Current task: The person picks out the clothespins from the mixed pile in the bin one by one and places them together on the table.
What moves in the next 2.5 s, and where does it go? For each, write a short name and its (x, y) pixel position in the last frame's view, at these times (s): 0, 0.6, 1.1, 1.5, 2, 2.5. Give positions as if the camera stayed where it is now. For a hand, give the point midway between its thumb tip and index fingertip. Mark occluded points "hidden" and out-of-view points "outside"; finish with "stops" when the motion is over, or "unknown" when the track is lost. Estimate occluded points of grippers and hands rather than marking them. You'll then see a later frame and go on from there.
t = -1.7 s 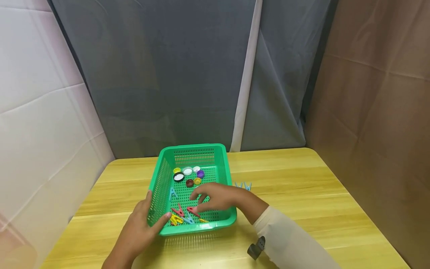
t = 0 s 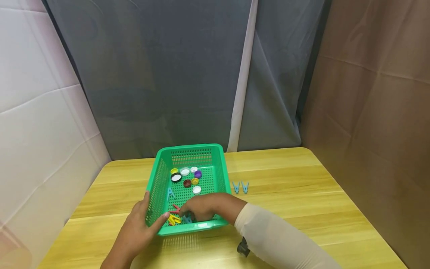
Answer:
light blue clothespin: (186, 220) (185, 215) (184, 209) (185, 208) (192, 198) (202, 195)
right hand: (181, 215) (176, 213) (172, 211) (173, 210) (178, 201) (186, 197)

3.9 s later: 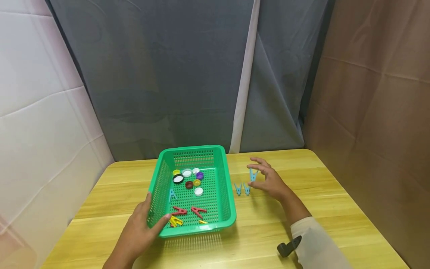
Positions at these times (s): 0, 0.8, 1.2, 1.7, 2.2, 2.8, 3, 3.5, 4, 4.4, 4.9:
light blue clothespin: (253, 176) (257, 185) (257, 187) (257, 189) (257, 189) (257, 189) (257, 189) (257, 189) (257, 189) hidden hidden
right hand: (238, 174) (243, 183) (243, 186) (243, 187) (243, 188) (246, 187) (247, 188) (246, 188) (244, 183) (235, 177) (220, 170)

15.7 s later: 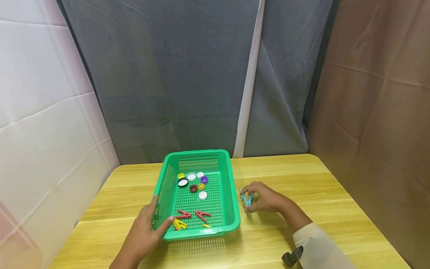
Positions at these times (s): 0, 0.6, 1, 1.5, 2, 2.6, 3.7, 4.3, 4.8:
light blue clothespin: (247, 201) (244, 205) (245, 207) (246, 208) (245, 209) (245, 209) (245, 214) (245, 214) hidden
right hand: (234, 202) (230, 207) (231, 208) (231, 210) (231, 210) (232, 207) (231, 194) (203, 194) (191, 199)

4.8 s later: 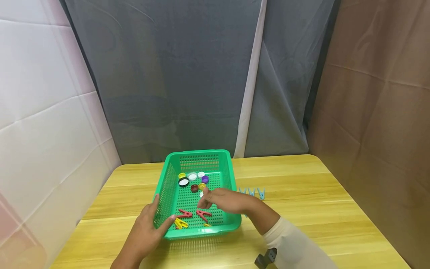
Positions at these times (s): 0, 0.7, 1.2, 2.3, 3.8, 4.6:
yellow clothespin: (207, 225) hidden hidden hidden hidden (200, 212)
right hand: (192, 199) (189, 214) (189, 216) (188, 218) (183, 222) (187, 215)

